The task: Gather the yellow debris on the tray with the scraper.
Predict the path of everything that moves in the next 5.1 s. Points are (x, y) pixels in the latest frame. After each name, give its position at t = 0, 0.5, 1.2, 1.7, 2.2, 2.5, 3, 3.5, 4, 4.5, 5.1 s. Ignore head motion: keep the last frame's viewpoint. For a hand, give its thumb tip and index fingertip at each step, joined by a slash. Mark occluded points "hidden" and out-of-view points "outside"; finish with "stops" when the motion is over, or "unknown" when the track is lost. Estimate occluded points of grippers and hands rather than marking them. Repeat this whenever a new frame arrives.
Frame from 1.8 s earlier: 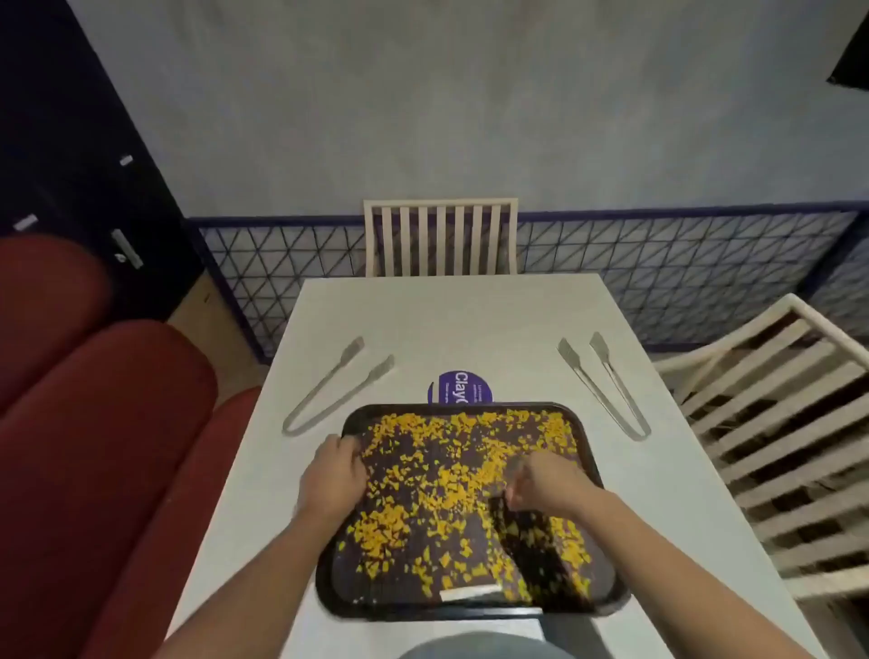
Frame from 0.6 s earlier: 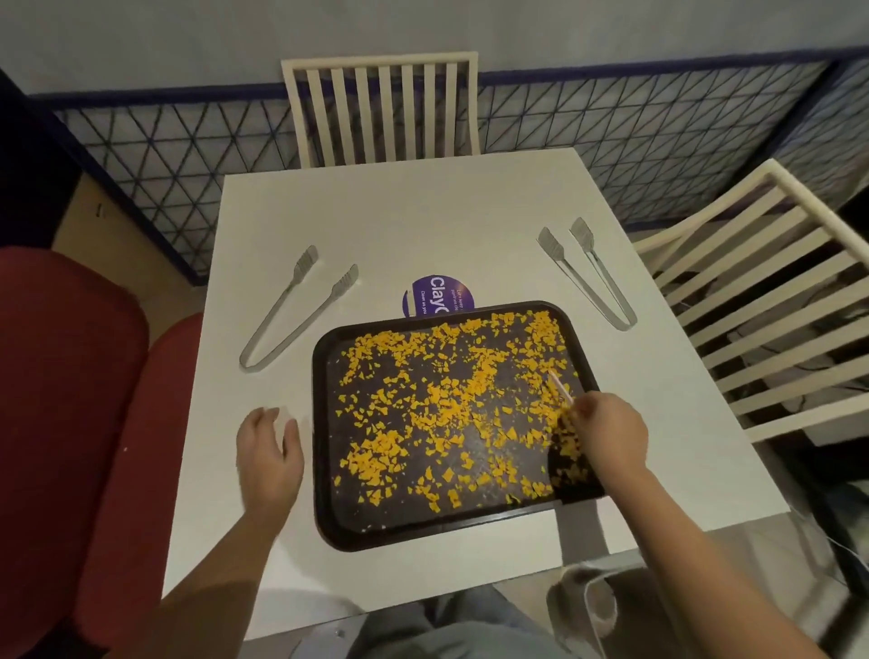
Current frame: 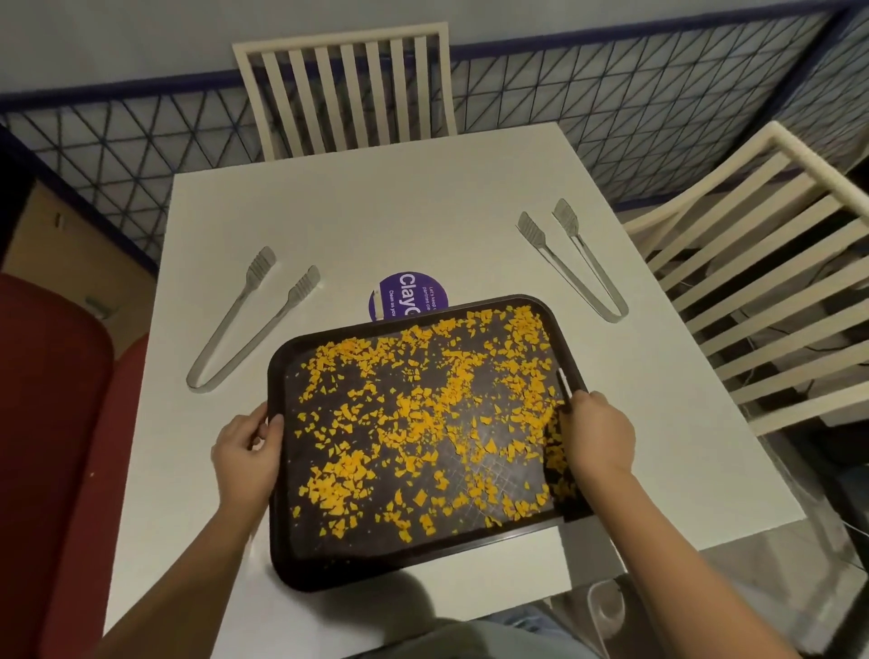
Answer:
small white scraper: (566, 387) (570, 365) (554, 385) (569, 385) (513, 374) (553, 354) (519, 326) (498, 321) (501, 324) (400, 336) (371, 343)
yellow debris flakes: (429, 414) (429, 414) (425, 418) (427, 418) (422, 417) (425, 418) (426, 419) (424, 420) (416, 426) (405, 432) (405, 437)
right hand: (578, 416)/(576, 412) (584, 404)/(580, 401) (574, 425)/(567, 421) (586, 422)/(580, 420) (528, 397)/(523, 396) (569, 379)/(562, 377) (538, 350)/(532, 349) (517, 340)/(512, 343) (526, 346)/(519, 345) (424, 345)/(418, 345) (398, 347)/(392, 346)

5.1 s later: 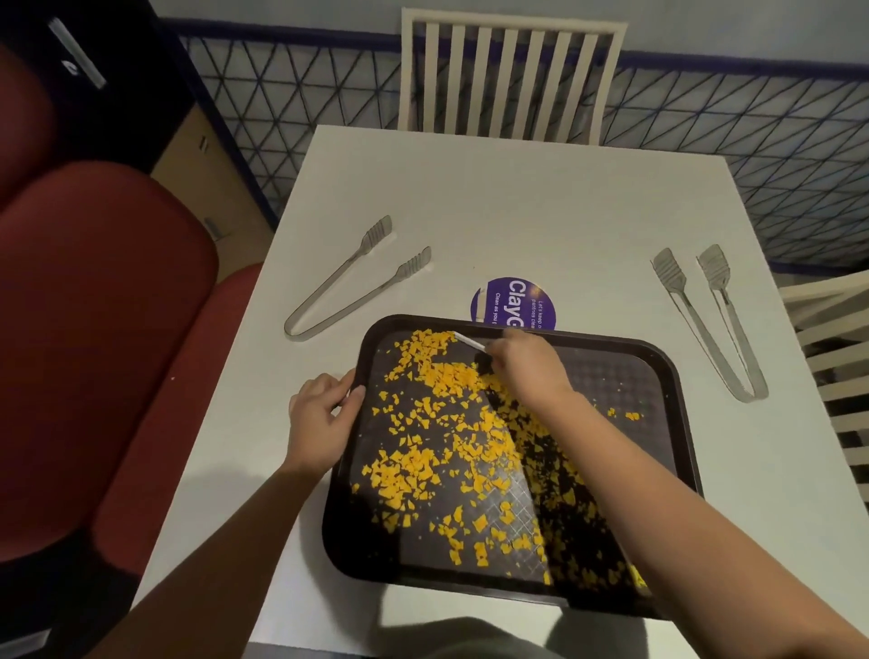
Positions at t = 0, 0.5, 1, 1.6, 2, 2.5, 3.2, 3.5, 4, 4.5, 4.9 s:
small white scraper: (472, 344) (392, 360) (434, 342) (402, 364) (381, 435) (483, 360) (540, 363) (503, 396) (591, 380) (537, 427) (638, 383)
yellow debris flakes: (472, 448) (466, 460) (468, 463) (469, 468) (475, 473) (482, 466) (494, 476) (487, 485) (498, 490) stops
right hand: (497, 355)/(489, 352) (420, 367)/(416, 367) (455, 351)/(448, 346) (433, 371)/(423, 367) (421, 441)/(414, 434) (505, 373)/(500, 373) (567, 384)/(558, 375) (526, 419)/(523, 420) (616, 409)/(608, 401) (559, 465)/(558, 463) (665, 422)/(653, 409)

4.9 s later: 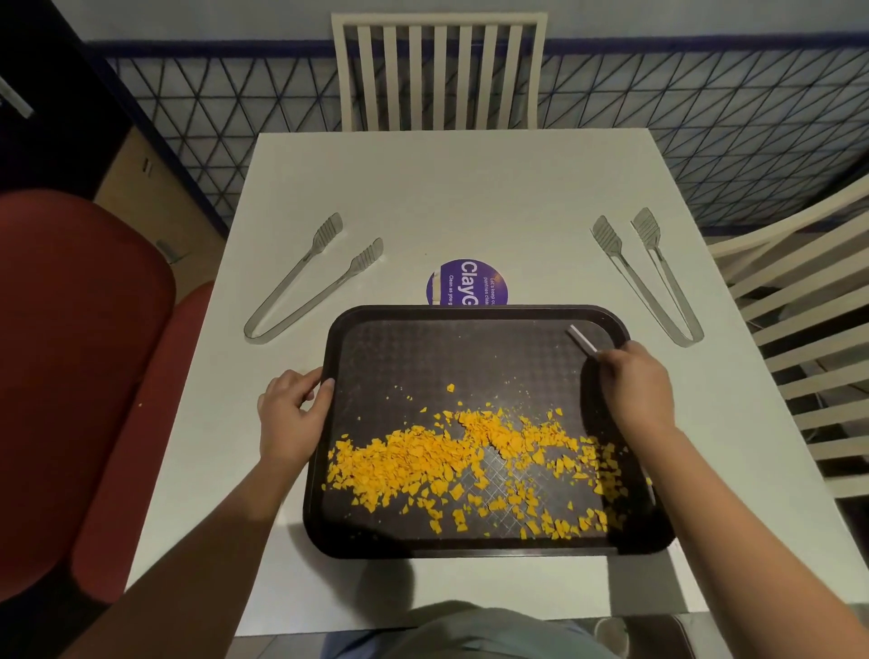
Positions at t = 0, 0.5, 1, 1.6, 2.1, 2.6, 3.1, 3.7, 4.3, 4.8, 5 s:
small white scraper: (585, 341) (549, 355) (509, 396) (425, 383) (401, 373) (387, 386) (329, 498) (338, 454) (341, 463) (357, 517) (396, 519)
yellow debris flakes: (468, 462) (469, 462) (459, 462) (456, 469) (452, 468) (446, 469) (444, 482) (443, 476) (448, 481) (463, 492) (483, 493)
left hand: (328, 381)/(329, 372) (327, 380)/(330, 373) (326, 381)/(329, 375) (327, 379)/(330, 374) (327, 380)/(330, 372) (325, 388)/(329, 378) (317, 420)/(329, 404) stops
right hand: (613, 373)/(602, 363) (571, 385)/(563, 376) (537, 424)/(530, 413) (455, 406)/(451, 402) (430, 384)/(422, 376) (419, 386)/(406, 379) (371, 458)/(360, 461) (375, 421)/(362, 420) (383, 427)/(371, 428) (386, 463)/(375, 469) (423, 467)/(412, 474)

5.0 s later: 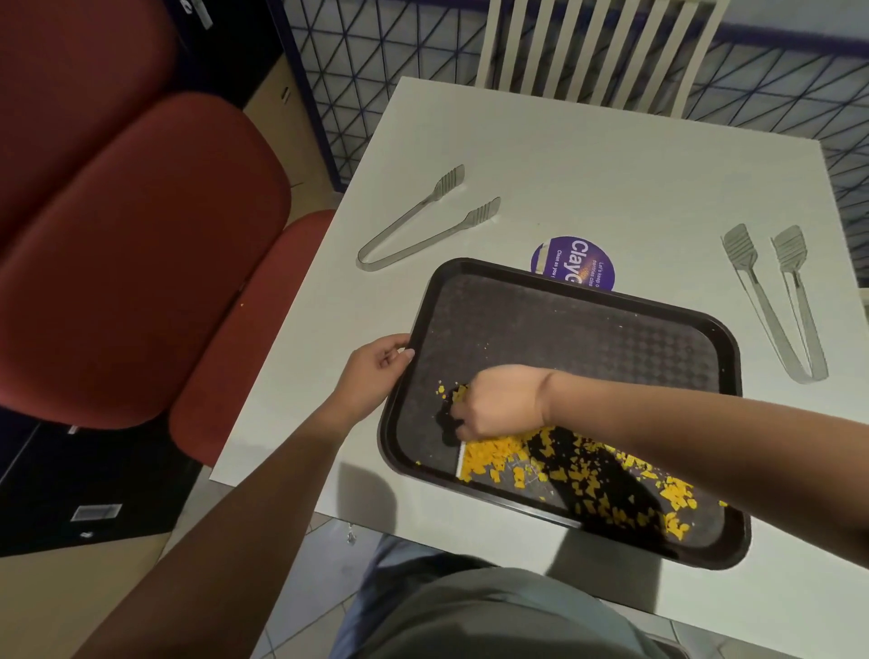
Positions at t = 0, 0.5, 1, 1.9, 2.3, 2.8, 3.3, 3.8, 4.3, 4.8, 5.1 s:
small white scraper: (460, 458) (439, 375) (502, 427) (531, 398) (429, 403) (446, 418) (473, 457) (525, 364) (565, 390) (471, 427) (468, 430)
yellow debris flakes: (550, 459) (557, 442) (569, 455) (569, 452) (559, 458) (567, 457) (568, 468) (577, 450) (574, 457) (581, 442) (578, 445)
right hand: (496, 421)/(486, 423) (474, 351)/(459, 349) (542, 402)/(534, 401) (572, 382)/(557, 378) (470, 383)/(460, 381) (486, 390)/(474, 390) (503, 426)/(494, 428) (555, 367)/(542, 366) (566, 417)/(571, 426) (461, 518)/(476, 481) (462, 519)/(465, 489)

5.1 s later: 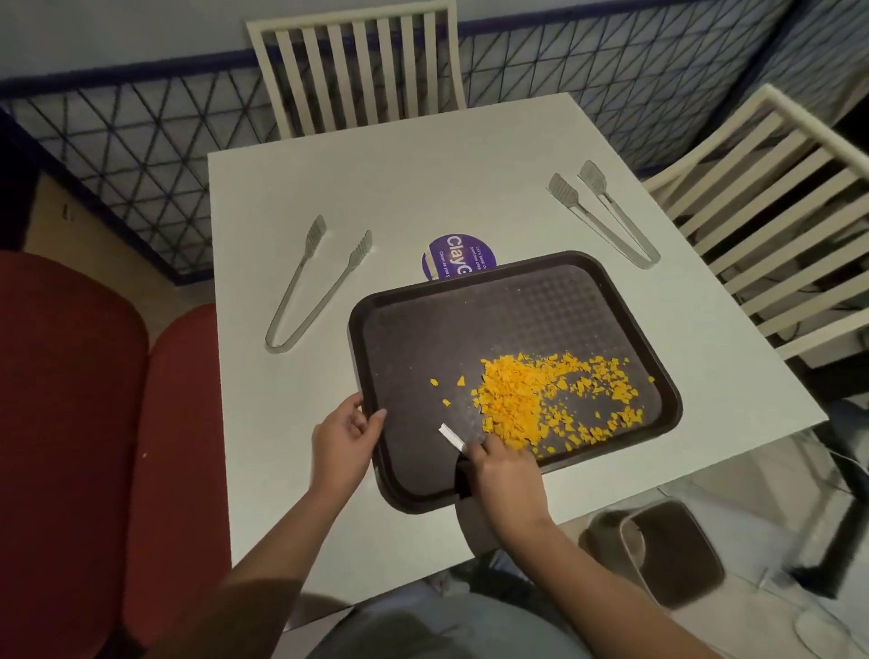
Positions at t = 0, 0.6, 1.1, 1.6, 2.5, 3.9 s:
small white scraper: (454, 439) (459, 444) (567, 383) (467, 435) (431, 461) (457, 375)
yellow debris flakes: (542, 398) (542, 398) (553, 374) (573, 378) (571, 371) (580, 367)
right hand: (490, 514)/(480, 488) (487, 460)/(478, 464) (595, 406)/(578, 401) (480, 450)/(472, 446) (462, 478)/(452, 472) (473, 390)/(471, 394)

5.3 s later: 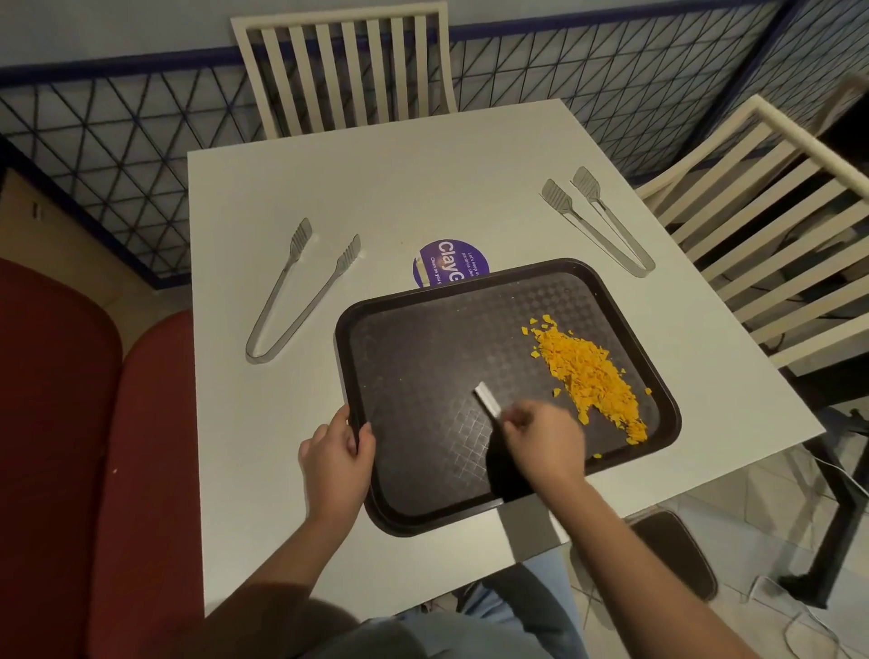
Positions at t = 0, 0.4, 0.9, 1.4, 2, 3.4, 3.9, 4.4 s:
small white scraper: (489, 401) (567, 382) (572, 422) (498, 458) (584, 359) (569, 349) (583, 370) (538, 288)
yellow debris flakes: (588, 376) (585, 366) (591, 375) (592, 378) (591, 378) (594, 401) stops
left hand: (365, 423)/(354, 410) (363, 422)/(349, 406) (363, 422)/(351, 406) (363, 424)/(351, 408) (378, 425)/(347, 410) (386, 444)/(365, 462) (387, 443)/(374, 463) (387, 443)/(373, 462)
right hand: (509, 419)/(502, 416) (587, 400)/(576, 397) (601, 442)/(588, 438) (529, 475)/(517, 472) (604, 373)/(597, 366) (608, 349)/(598, 343) (623, 372)/(616, 370) (564, 284)/(557, 290)

